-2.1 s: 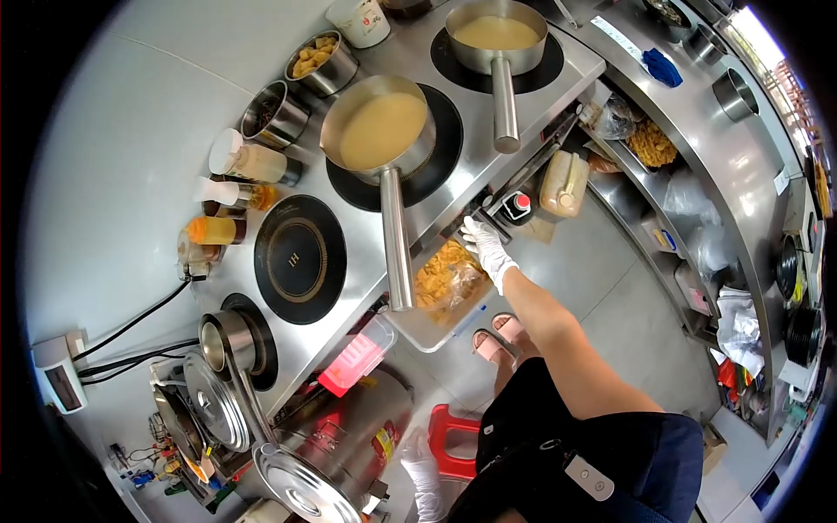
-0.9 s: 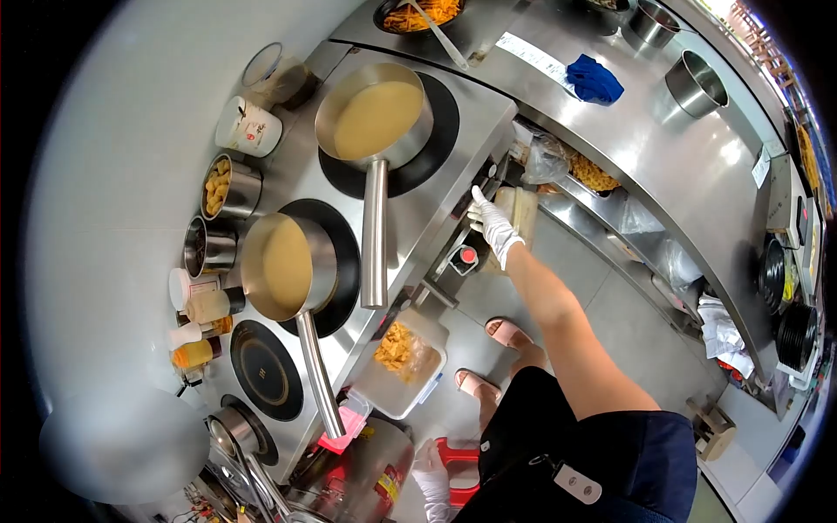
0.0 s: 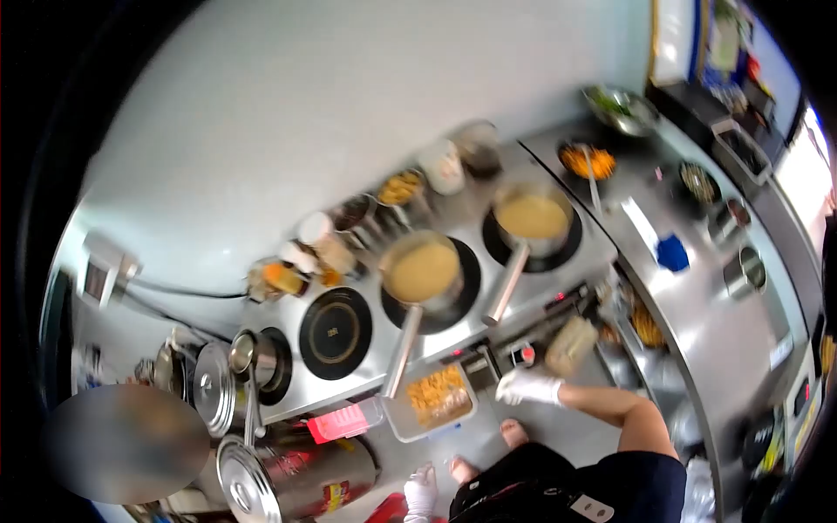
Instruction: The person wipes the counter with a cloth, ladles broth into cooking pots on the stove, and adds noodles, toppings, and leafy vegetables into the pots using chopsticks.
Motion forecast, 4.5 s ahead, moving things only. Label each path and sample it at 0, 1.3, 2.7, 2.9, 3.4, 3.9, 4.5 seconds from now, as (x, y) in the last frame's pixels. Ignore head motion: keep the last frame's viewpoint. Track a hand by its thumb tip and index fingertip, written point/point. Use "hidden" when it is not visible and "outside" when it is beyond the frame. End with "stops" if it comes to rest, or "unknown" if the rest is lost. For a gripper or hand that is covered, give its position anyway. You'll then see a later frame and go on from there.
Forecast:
left hand: (431, 470)/(429, 467) (335, 519)/(335, 512) outside outside outside outside outside
right hand: (498, 389)/(501, 396) (758, 365)/(744, 352) outside outside outside outside outside

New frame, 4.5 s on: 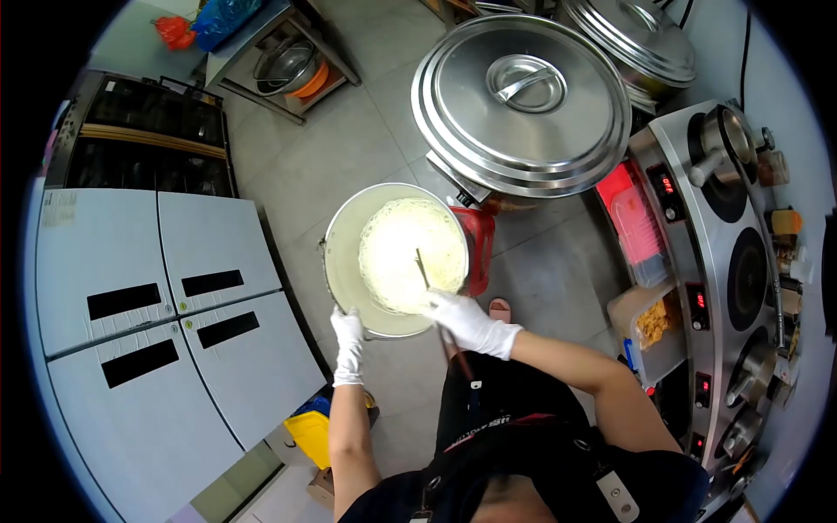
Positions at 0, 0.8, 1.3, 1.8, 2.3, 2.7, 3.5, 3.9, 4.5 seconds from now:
metal noodle bucket: (396, 259) (414, 268) stops
pair of long brown chopsticks: (439, 314) (516, 241) (475, 219) (475, 225) (491, 240) (491, 238) (481, 242) stops
bunch of white rice noodles: hidden (431, 263) (401, 293) (367, 262) (283, 305) (326, 288) (194, 224) (362, 279) (362, 267)
left hand: (352, 306)/(348, 297) (455, 285)/(438, 259) (401, 294)/(390, 284) (369, 265)/(363, 254) (246, 297)/(235, 264) (307, 281)/(299, 260) (72, 372)/(72, 296) (337, 263)/(352, 257) (362, 284)/(369, 262)
right hand: (436, 321)/(422, 309) (502, 236)/(493, 227) (459, 214)/(457, 215) (469, 225)/(473, 200) (505, 235)/(503, 221) (488, 241)/(487, 232) (355, 310)/(355, 281) (402, 303)/(408, 290) (423, 298)/(436, 266)

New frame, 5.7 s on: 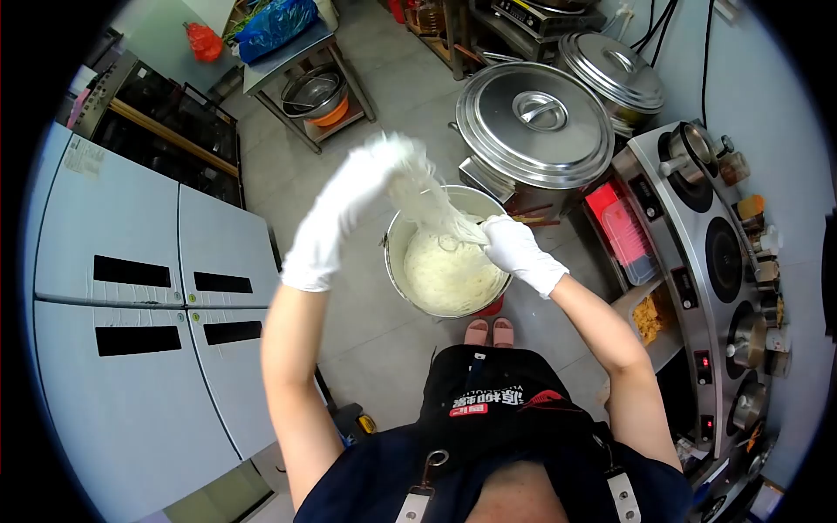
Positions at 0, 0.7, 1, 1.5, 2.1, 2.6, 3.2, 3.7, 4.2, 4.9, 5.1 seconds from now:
bunch of white rice noodles: (421, 190) (435, 188) (391, 116) (406, 115) (783, 341) (801, 359) (755, 346) (752, 338) stops
bunch of white rice noodles: hidden hidden hidden hidden hidden hidden hidden hidden (430, 261) (410, 239) (414, 220)
left hand: (414, 155)/(423, 155) (443, 189)/(447, 164) (407, 87)/(414, 68) (473, 61)/(477, 33) (803, 341)/(803, 334) (808, 359)/(811, 352) (765, 333)/(762, 329) (693, 336)/(693, 325) (448, 254)/(435, 258) (413, 242)/(410, 238) (413, 223)/(405, 212)
right hand: (481, 241)/(485, 235) (505, 228)/(508, 195) (494, 256)/(511, 193) (495, 228)/(494, 232) (818, 346)/(807, 340) (815, 359)/(810, 353) (768, 357)/(768, 351) (769, 354)/(759, 351) (581, 316)/(573, 315) (526, 239)/(542, 219) (528, 242)/(540, 223)

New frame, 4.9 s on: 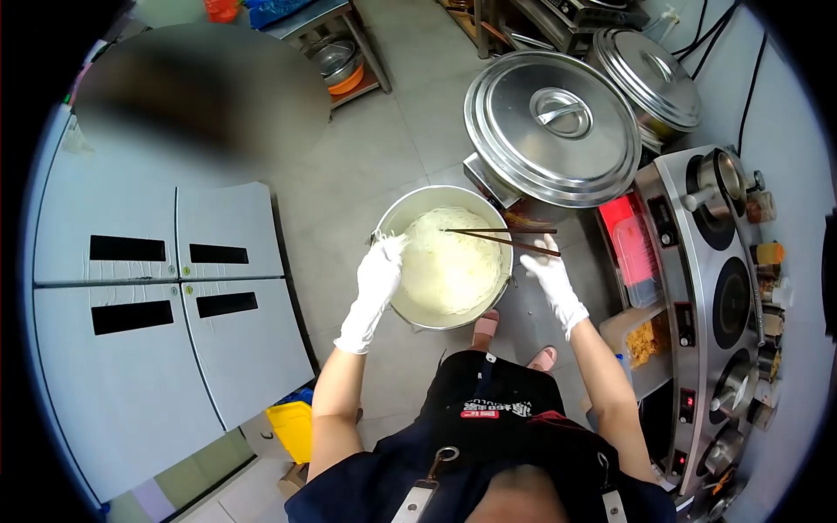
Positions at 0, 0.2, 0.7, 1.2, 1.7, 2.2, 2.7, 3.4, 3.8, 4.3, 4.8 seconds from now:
bunch of white rice noodles: (395, 246) (391, 240) (397, 229) (413, 240) (414, 247) hidden hidden hidden hidden (324, 280) (344, 263)
left hand: (397, 251)/(395, 244) (389, 244)/(383, 230) (363, 212)/(353, 169) (400, 222)/(412, 210) (435, 263)/(436, 235) (417, 293)/(413, 273) (438, 352)/(430, 332) (435, 365)/(425, 346) (391, 311)/(384, 293) (340, 287)/(331, 262) (357, 273)/(353, 254)
right hand: (521, 261)/(544, 237) (524, 263)/(542, 241) (441, 289)/(461, 201) (465, 269)/(469, 266) (413, 243)/(419, 249) outside unknown

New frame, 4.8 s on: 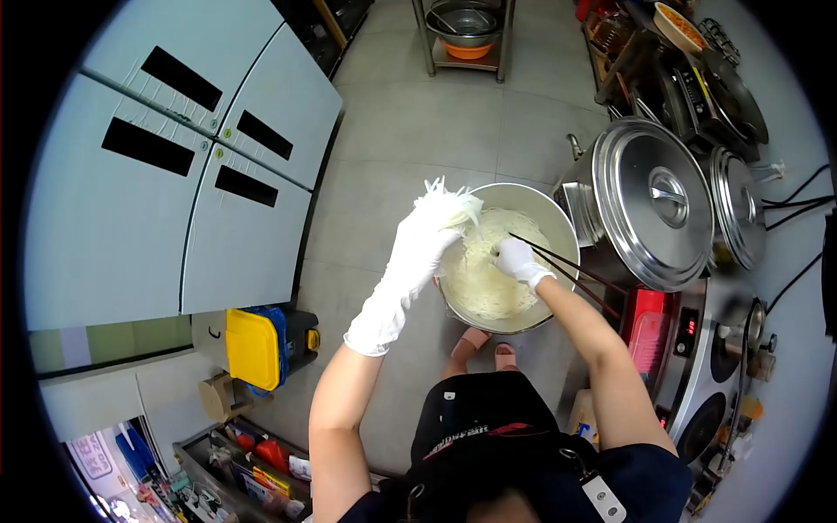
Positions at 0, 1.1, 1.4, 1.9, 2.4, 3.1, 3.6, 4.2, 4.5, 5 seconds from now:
bunch of white rice noodles: (450, 212) (554, 170) (562, 182) outside (497, 95) (550, 230) (709, 499) hidden hidden outside
left hand: (459, 230)/(464, 209) (610, 194)/(607, 142) (621, 189)/(614, 128) unknown
right hand: (494, 258)/(497, 257) (616, 288)/(614, 271) (616, 312)/(612, 304) (602, 305)/(609, 279) (525, 250)/(523, 254) (605, 184)/(592, 206) unknown

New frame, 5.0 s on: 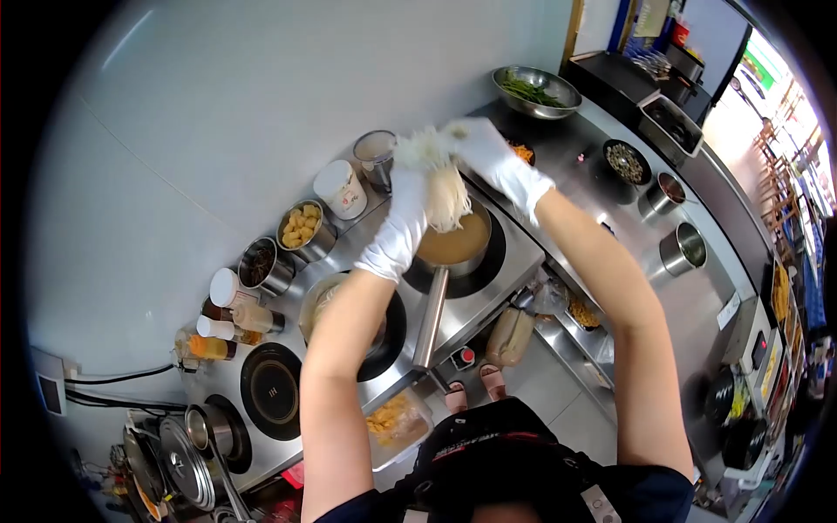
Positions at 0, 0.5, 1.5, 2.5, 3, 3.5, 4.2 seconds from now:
pair of long brown chopsticks: hidden hidden hidden outside hidden (333, 451) (346, 213)
bunch of white rice noodles: (441, 183) (460, 232) (448, 231) stops
left hand: (429, 154)/(428, 140) (448, 235)/(440, 231) (420, 482)/(425, 478) outside unknown
right hand: (436, 144)/(437, 146) (472, 197)/(467, 193) (465, 220)/(465, 217) outside/(253, 522) outside (321, 446)/(313, 440) (319, 225)/(318, 220)

